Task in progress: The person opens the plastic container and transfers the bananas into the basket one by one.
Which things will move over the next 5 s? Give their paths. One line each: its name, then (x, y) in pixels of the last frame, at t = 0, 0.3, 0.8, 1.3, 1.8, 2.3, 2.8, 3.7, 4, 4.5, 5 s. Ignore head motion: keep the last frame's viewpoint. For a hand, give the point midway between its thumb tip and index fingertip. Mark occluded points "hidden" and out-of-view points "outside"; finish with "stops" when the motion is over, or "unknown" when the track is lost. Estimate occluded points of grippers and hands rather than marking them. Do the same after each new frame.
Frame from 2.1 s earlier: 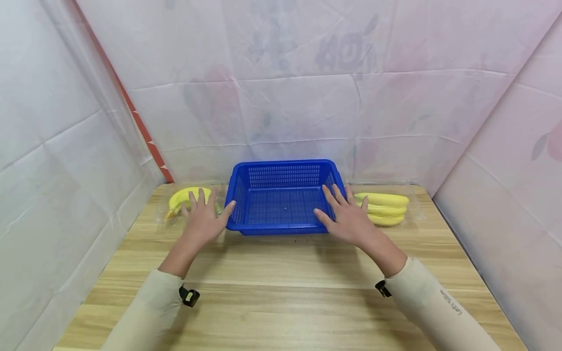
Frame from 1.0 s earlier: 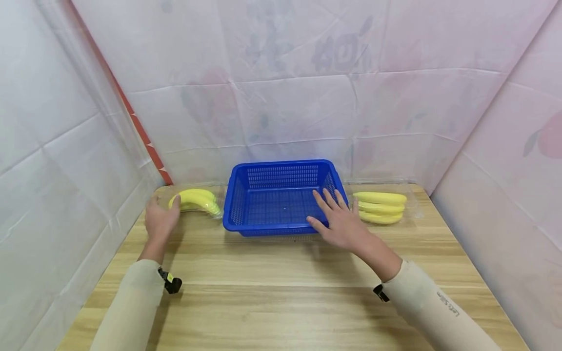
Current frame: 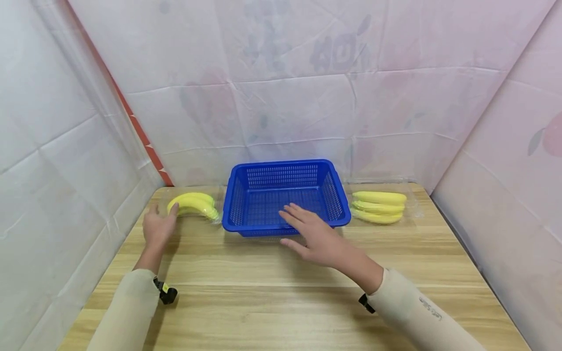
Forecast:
clear plastic clamshell container: (190, 206) (190, 211) (192, 216) stops
yellow banana bunch: (193, 202) (194, 206) (196, 211) stops
left hand: (166, 205) (165, 209) (167, 215) stops
right hand: (285, 229) (265, 250) (234, 254) (219, 236) (222, 232) stops

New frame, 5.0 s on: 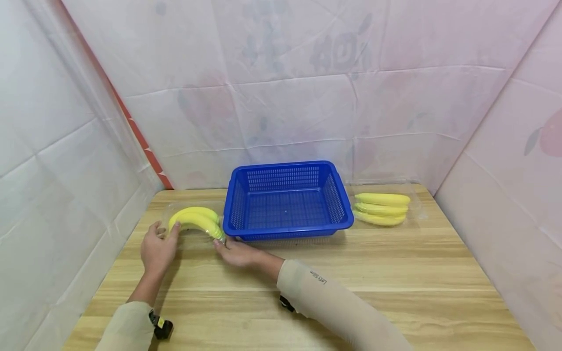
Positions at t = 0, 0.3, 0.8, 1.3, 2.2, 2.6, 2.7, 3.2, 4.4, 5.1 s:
clear plastic clamshell container: (192, 221) (193, 222) (193, 223) (192, 224) (193, 226) (193, 227) (193, 228) (193, 227) (193, 229) (193, 233)

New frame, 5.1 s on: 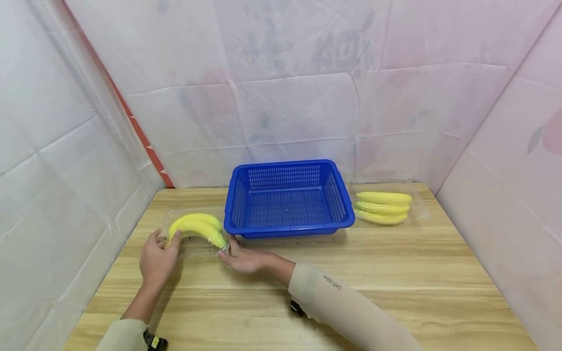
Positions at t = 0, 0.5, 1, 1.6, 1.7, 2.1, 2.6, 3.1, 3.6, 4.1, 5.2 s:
clear plastic clamshell container: (194, 231) (194, 234) (195, 237) (195, 241) (195, 242) (195, 247) (193, 253) (191, 260) (195, 263) (209, 268) (252, 266)
yellow banana bunch: (198, 224) (198, 227) (197, 229) (198, 234) (198, 235) (197, 240) (195, 244) (193, 250) (197, 253) (210, 256) (251, 254)
left hand: (169, 232) (168, 235) (168, 237) (167, 241) (165, 242) (167, 246) (167, 251) (165, 257) (167, 259) (183, 263) (222, 273)
right hand: (226, 240) (227, 243) (229, 246) (232, 247) (232, 247) (231, 250) (238, 248) (237, 248) (238, 253) (253, 257) (294, 250)

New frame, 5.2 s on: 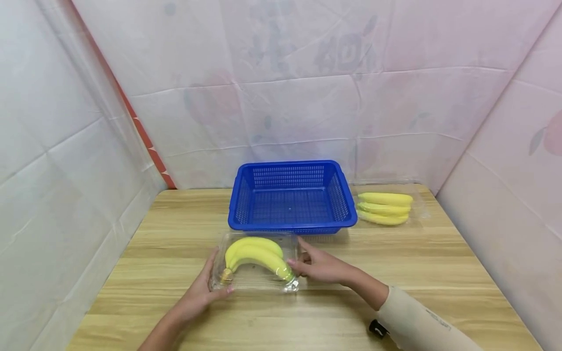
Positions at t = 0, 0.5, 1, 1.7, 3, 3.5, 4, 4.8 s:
right hand: (298, 248) (308, 248) (308, 247) (282, 274) (271, 274) (270, 274) (268, 273) (267, 271)

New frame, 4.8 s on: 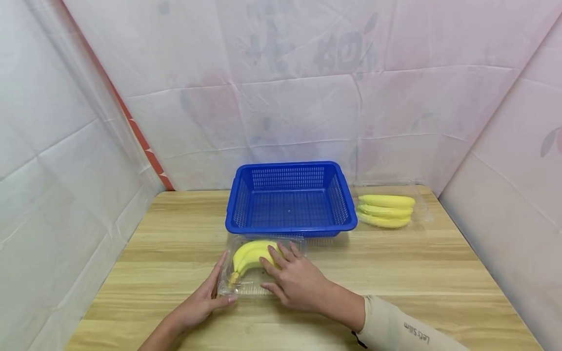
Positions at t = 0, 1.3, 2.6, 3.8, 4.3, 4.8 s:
right hand: (265, 275) (265, 278) (271, 279) (273, 269) (274, 268) (275, 284)

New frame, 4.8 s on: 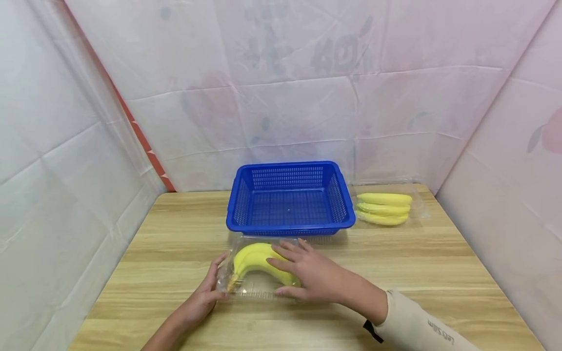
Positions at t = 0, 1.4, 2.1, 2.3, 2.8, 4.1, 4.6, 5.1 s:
yellow banana bunch: (262, 257) (262, 270) stops
right hand: (275, 280) (291, 231) (292, 210) (292, 210) (294, 210) (265, 277) stops

